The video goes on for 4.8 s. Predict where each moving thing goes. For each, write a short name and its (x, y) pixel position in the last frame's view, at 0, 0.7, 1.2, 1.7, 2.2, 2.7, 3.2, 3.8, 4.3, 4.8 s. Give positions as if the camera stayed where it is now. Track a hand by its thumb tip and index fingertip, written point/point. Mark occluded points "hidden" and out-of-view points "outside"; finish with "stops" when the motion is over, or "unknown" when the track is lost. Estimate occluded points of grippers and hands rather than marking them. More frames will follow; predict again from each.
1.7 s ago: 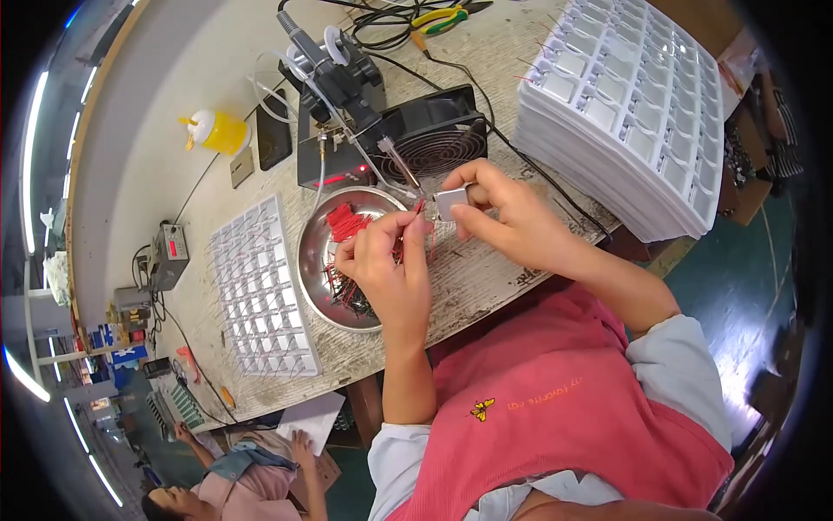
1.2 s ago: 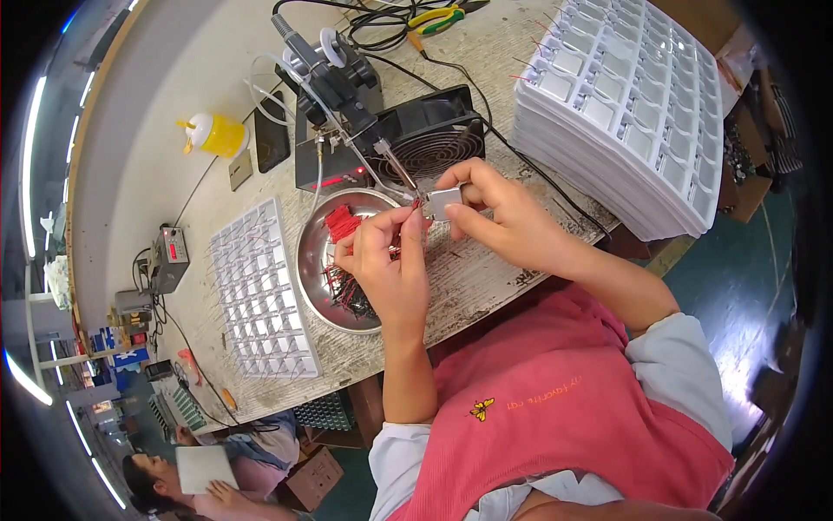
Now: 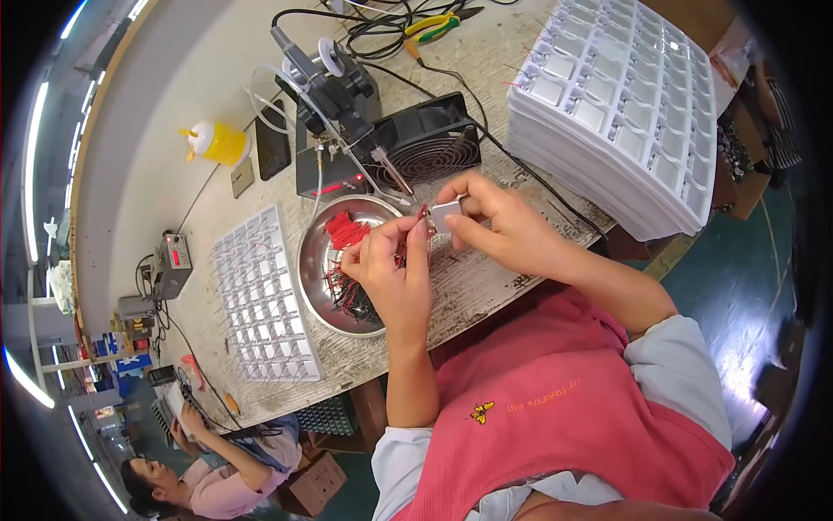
silver pouch battery: (446, 216) (602, 62) (609, 45) (613, 47) stops
silver pouch battery: (605, 68) (605, 68) (605, 68) (605, 68) (605, 68) (627, 52) (462, 205) (442, 193) stops
small bunch of red and black wires: (407, 236) (389, 269) (395, 262) (395, 264) (399, 261) (398, 260) (399, 252) (399, 241) (407, 222) (402, 240)
left hand: (423, 227)/(414, 226) (397, 252)/(394, 251) (405, 251)/(399, 250) (404, 251)/(400, 249) (411, 250)/(406, 248) (408, 251)/(402, 248) (410, 246)/(405, 241) (410, 232)/(403, 231) stops
right hand: (450, 223)/(445, 203) (602, 66)/(609, 52) (612, 40)/(607, 28) (611, 47)/(610, 42) (597, 66)/(611, 61) (622, 68)/(633, 63) (462, 217)/(463, 194) (441, 205)/(443, 178) stops

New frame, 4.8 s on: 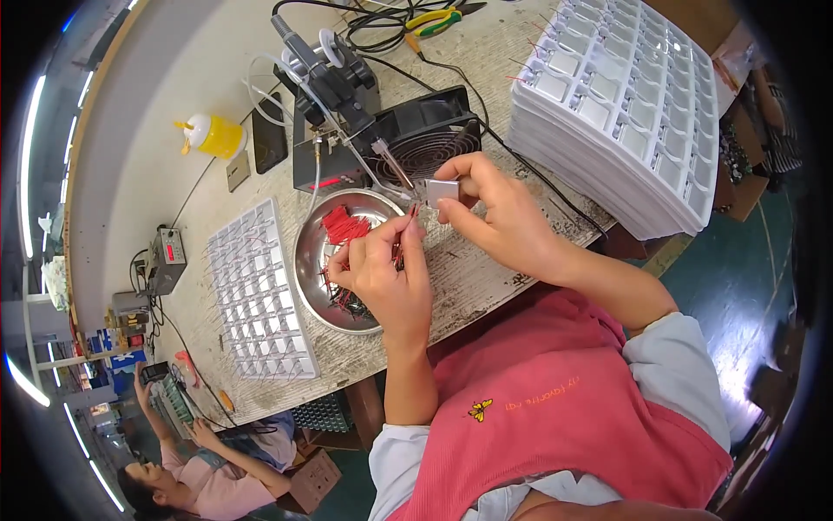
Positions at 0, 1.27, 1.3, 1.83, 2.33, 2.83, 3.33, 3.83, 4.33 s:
silver pouch battery: (441, 194) (443, 204) (443, 204) (442, 204) (443, 205) (444, 206) (445, 206) (467, 200) (621, 51)
left hand: (414, 225)/(406, 223) (410, 224)/(402, 220) (410, 223)/(402, 220) (411, 219)/(406, 219) (414, 218)/(408, 218) (415, 218)/(409, 218) (419, 221)/(411, 218) (409, 232)/(403, 229) (392, 245)/(389, 243)
right hand: (445, 202)/(446, 174) (445, 214)/(445, 189) stops

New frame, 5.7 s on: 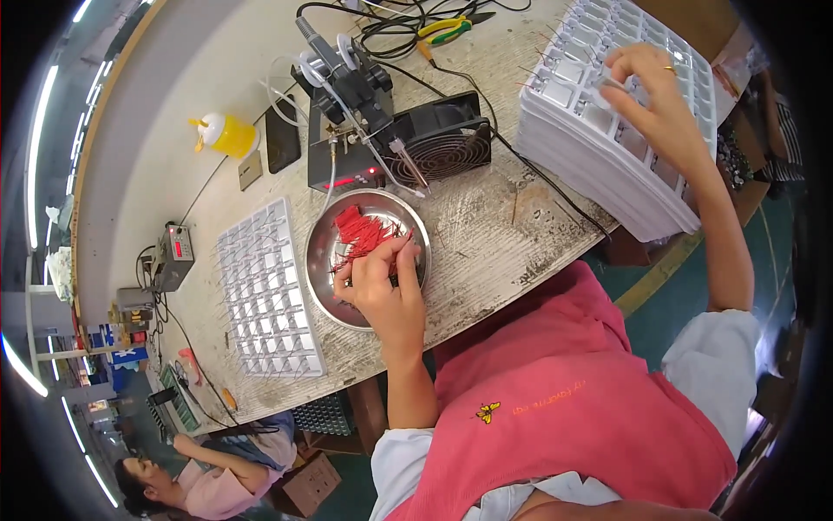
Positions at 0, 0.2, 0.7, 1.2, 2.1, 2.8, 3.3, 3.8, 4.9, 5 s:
silver pouch battery: (612, 87) (596, 169) (455, 196) (453, 189) (454, 195) (453, 191) (461, 181) (470, 172) (452, 207) (452, 207)
small bunch of red and black wires: (397, 255) (400, 253) (408, 245) (409, 238) stops
right hand: (612, 95)/(623, 83) (590, 166)/(601, 150) (459, 207)/(458, 182) (457, 201)/(454, 174) stops

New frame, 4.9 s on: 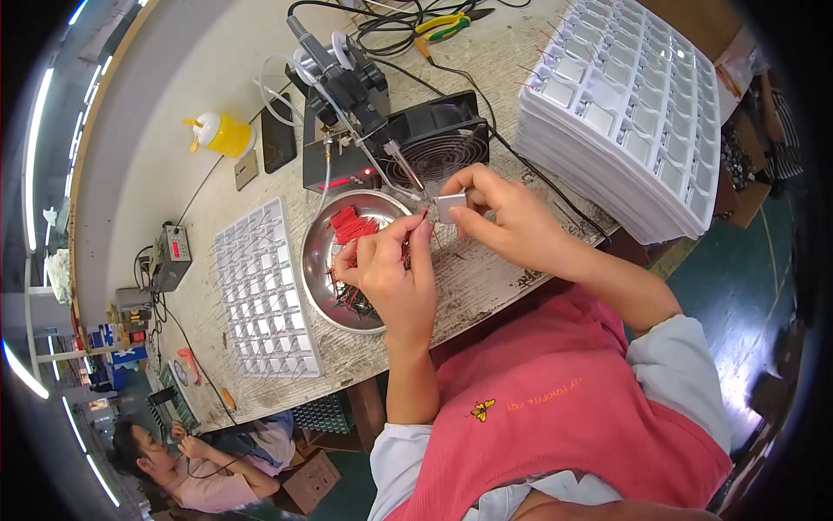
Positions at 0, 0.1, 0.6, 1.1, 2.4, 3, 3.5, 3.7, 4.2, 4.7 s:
silver pouch battery: (450, 208) (450, 208) (451, 208) (452, 208) (571, 158) (602, 88) hidden hidden hidden (610, 94)
silver pouch battery: (597, 120) (597, 120) (597, 120) (597, 120) (597, 120) (597, 120) (597, 120) (597, 120) (605, 114) (479, 206)
small bunch of red and black wires: (410, 237) (410, 237) (410, 237) (410, 237) (387, 260) (386, 265) (385, 266) (382, 269) (388, 263) (401, 256)
left hand: (426, 226)/(418, 222) (427, 226)/(419, 222) (427, 224)/(417, 221) (427, 224)/(417, 219) (394, 248)/(389, 240) (395, 253)/(389, 245) (393, 255)/(386, 245) (390, 256)/(383, 246) (394, 252)/(383, 240) (412, 245)/(405, 237)
right hand: (456, 215)/(454, 195) (455, 216)/(453, 196) (453, 214)/(453, 194) (454, 215)/(454, 195) (578, 163)/(579, 144) (609, 90)/(609, 79) (599, 113)/(606, 100) (600, 114)/(613, 106) (606, 119)/(619, 108) (476, 213)/(479, 196)

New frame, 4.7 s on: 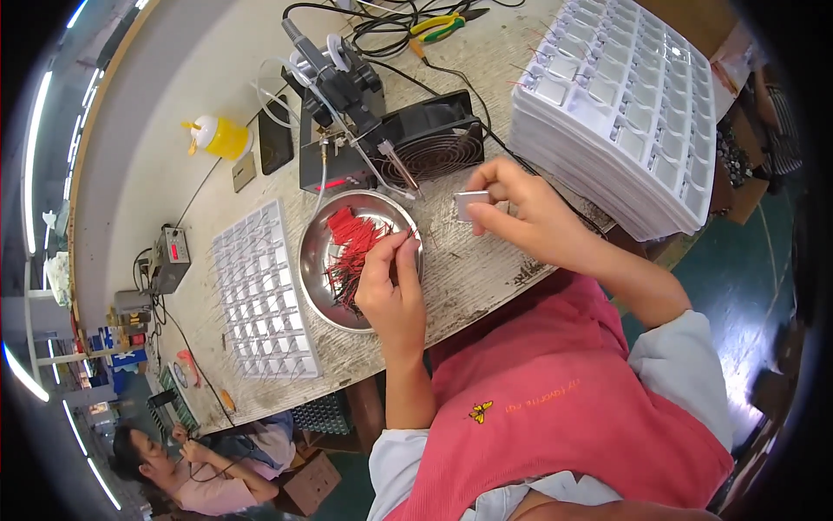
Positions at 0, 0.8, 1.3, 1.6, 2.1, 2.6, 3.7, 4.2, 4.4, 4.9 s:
silver pouch battery: (472, 204) (445, 190) (447, 192) (448, 192) (448, 192) (449, 194) (446, 203) stops
small bunch of red and black wires: (397, 255) (404, 237) (406, 234) (409, 233) (409, 234) (409, 235) (402, 237) (407, 234) stops
left hand: (407, 245)/(400, 237) (416, 225)/(410, 219) (420, 222)/(412, 216) (421, 222)/(415, 217) (423, 222)/(416, 216) (423, 222)/(416, 218) (417, 222)/(407, 219) (422, 219)/(411, 216) stops
right hand: (470, 212)/(473, 195) (445, 197)/(447, 179) (447, 198)/(450, 181) unknown

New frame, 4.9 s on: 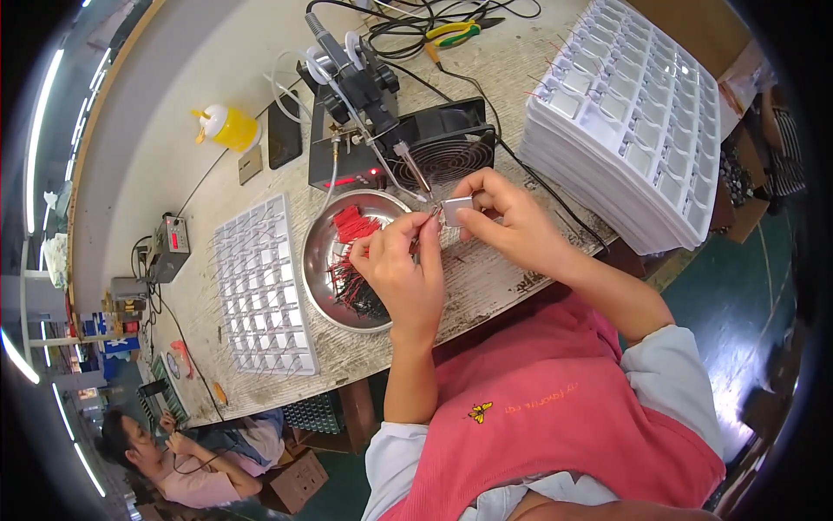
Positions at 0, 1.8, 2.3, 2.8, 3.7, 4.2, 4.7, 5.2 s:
silver pouch battery: (457, 211) (602, 126) stops
silver pouch battery: (639, 159) (639, 159) (639, 159) (639, 154) (466, 206) (457, 196) stops
small bunch of red and black wires: (418, 237) (375, 265) (377, 266) (384, 263) (403, 255) (407, 246) (412, 237) (415, 237)
left hand: (434, 222)/(423, 219) (383, 249)/(375, 244) (384, 254)/(375, 244) (391, 252)/(384, 237) (414, 243)/(404, 237) (420, 233)/(410, 228) (424, 227)/(412, 223) (428, 227)/(416, 223)
right hand: (459, 215)/(459, 199) (608, 122)/(607, 107) (631, 158)/(636, 150) (642, 158)/(653, 147) (465, 214)/(467, 194) (455, 200)/(459, 184) (455, 202)/(458, 186) (458, 207)/(462, 191)

